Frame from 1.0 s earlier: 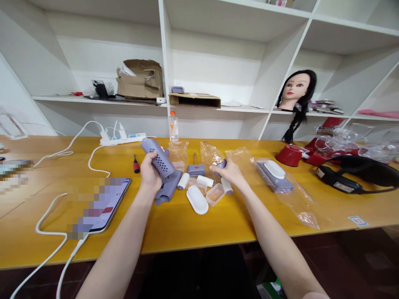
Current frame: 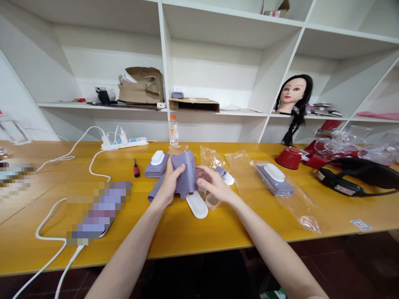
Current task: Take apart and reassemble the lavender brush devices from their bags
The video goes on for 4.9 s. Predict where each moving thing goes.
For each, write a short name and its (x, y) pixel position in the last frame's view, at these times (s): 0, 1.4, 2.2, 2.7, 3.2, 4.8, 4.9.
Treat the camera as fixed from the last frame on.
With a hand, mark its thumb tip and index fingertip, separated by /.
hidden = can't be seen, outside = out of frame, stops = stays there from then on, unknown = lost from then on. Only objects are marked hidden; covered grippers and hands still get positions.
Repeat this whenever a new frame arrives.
lavender perforated device shell: (184, 172) (183, 155) (184, 159) stops
lavender brush device body: (274, 180) (274, 180) (274, 182) (273, 181) (270, 176) (260, 169) (245, 172)
clear plastic bag: (289, 197) (289, 197) (288, 198) (283, 194) (278, 187) (273, 183) (257, 186)
white oval brush pad: (274, 172) (274, 172) (274, 172) (274, 172) (272, 169) (263, 160) (247, 163)
left hand: (184, 164)/(180, 155) (171, 161)/(172, 160) (182, 167)/(183, 164) (187, 169)/(187, 168) (190, 172)/(190, 171) (209, 176)/(211, 173) (210, 167)/(217, 168)
right hand: (195, 180)/(195, 169) (185, 148)/(187, 149) (265, 176)/(266, 184) (292, 203)/(288, 190) (271, 184)/(278, 175) (270, 188)/(280, 172) (257, 195)/(269, 174)

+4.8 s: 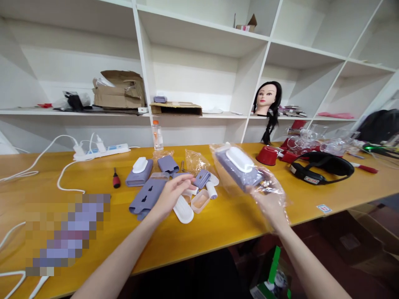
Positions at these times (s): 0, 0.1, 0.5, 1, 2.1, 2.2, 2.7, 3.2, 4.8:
lavender brush device body: (238, 168) (225, 171) (220, 188) (313, 178) (200, 176) (190, 177) (175, 180) (177, 181) (185, 173)
clear plastic bag: (251, 179) (236, 184) (209, 164) (234, 173) (230, 168) stops
white cylindrical roller: hidden hidden hidden (284, 157) (181, 162) (168, 163) (151, 164) (156, 164) (173, 147)
white oval brush pad: (239, 159) (225, 163) (218, 183) (316, 168) (199, 170) (188, 172) (172, 178) (175, 184) (185, 168)
left hand: (191, 178)/(194, 176) (192, 170)/(199, 170) (179, 153)/(181, 150) (213, 147)/(211, 149) (180, 161)/(182, 158) (168, 163)/(170, 158) (157, 163)/(159, 169) (156, 165)/(160, 171) (166, 154)/(186, 153)
right hand: (248, 184)/(256, 168) (236, 193)/(246, 171) (237, 212)/(241, 186) (323, 196)/(339, 183) (218, 185)/(218, 171) (207, 183)/(205, 177) (191, 193)/(188, 185) (194, 198)/(191, 190) (190, 195)/(191, 195)

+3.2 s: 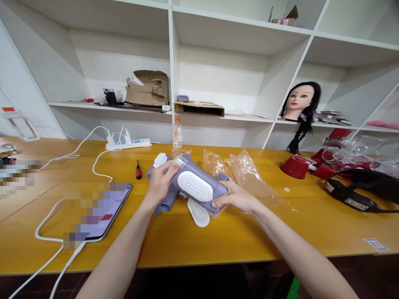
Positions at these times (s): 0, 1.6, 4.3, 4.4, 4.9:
lavender brush device body: (197, 184) (205, 176) (198, 221) (195, 217) (184, 189)
white cylindrical roller: (177, 163) (199, 149) (222, 183) (225, 177) (241, 198)
white oval brush pad: (195, 186) (206, 170) (201, 212) (197, 206) (180, 181)
left hand: (177, 164)/(180, 171) (189, 154)/(208, 155) (203, 186)/(203, 194) (198, 182)/(200, 190) (182, 171)/(190, 173)
right hand: (213, 204)/(210, 194) (210, 200)/(209, 200) (219, 173)/(217, 178) (227, 166)/(223, 171) (234, 189)/(239, 192)

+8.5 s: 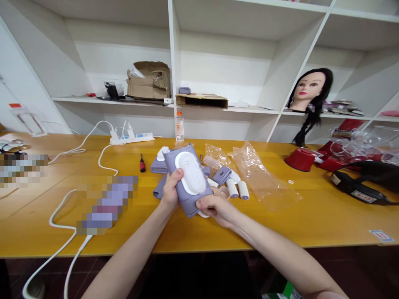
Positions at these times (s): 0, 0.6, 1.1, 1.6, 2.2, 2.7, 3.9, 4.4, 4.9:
white oval brush pad: (190, 173) (198, 170) (187, 175) (196, 175) (205, 168) (242, 210) (251, 210) stops
left hand: (184, 167)/(191, 161) (185, 164)/(194, 160) (169, 161)/(181, 159) (184, 161)/(193, 160) (182, 162)/(193, 163) (175, 160)/(196, 164) (170, 171)/(197, 163) (163, 164)/(195, 162) (191, 178)/(197, 166)
right hand: (196, 205)/(205, 198) (197, 172)/(200, 154) (183, 174)/(186, 159) (192, 172)/(197, 162) (208, 167)/(208, 154) (246, 213)/(237, 201) (194, 219)/(196, 205) (193, 213)/(200, 203) (191, 209)/(199, 200)

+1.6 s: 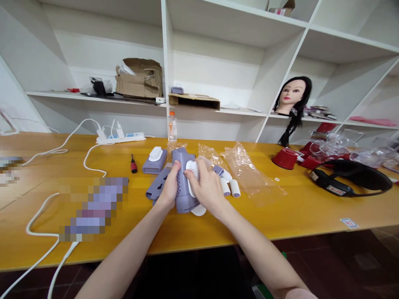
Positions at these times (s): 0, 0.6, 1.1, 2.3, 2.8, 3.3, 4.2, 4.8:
lavender brush device body: (184, 181) (186, 179) (184, 176) (186, 184) (184, 182) (185, 178) (195, 162) (214, 174)
white oval brush pad: (192, 174) (200, 167) (235, 206) (243, 205) stops
left hand: (179, 161)/(187, 159) (177, 162)/(187, 163) (170, 160)/(191, 163) (166, 171)/(192, 163) (159, 164)/(190, 161) (187, 177)/(193, 165) (193, 171)/(193, 166) (214, 199)/(210, 185)
right hand: (188, 171)/(192, 162) (203, 166)/(203, 154) (239, 209)/(230, 199) (190, 217)/(192, 204) (188, 212)/(195, 202) (187, 207)/(195, 198) (197, 173)/(200, 182) (223, 160)/(210, 159)

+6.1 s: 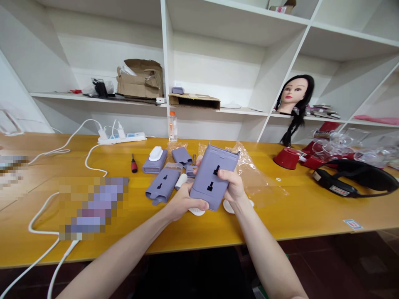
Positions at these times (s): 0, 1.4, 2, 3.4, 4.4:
lavender brush device body: (214, 177) (210, 174) (205, 171) (200, 168) (205, 170)
left hand: (210, 206)/(209, 195) (204, 196)/(205, 181) (197, 195)/(201, 184) (204, 191)/(198, 170) (206, 191)/(202, 176)
right hand: (216, 172)/(207, 161) (211, 161)/(207, 152) (216, 162)/(206, 159) (204, 170)/(204, 162) (209, 156)/(203, 150)

